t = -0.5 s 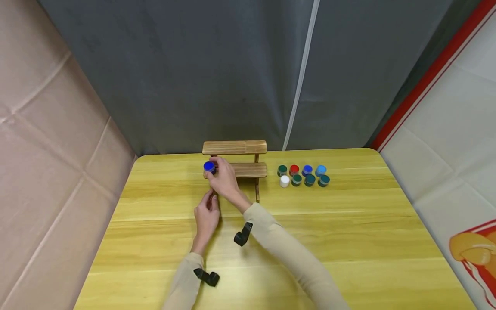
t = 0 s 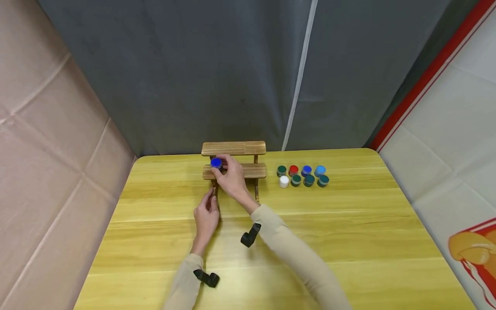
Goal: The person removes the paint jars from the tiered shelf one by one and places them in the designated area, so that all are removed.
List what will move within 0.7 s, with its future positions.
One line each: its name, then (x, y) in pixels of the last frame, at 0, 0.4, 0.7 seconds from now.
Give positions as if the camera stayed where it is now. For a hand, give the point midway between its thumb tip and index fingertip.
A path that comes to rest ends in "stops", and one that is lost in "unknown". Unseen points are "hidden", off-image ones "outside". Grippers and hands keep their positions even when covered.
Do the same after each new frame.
dark blue paint jar: (216, 164) (228, 162) (242, 162)
right hand: (212, 163) (224, 162) (236, 160)

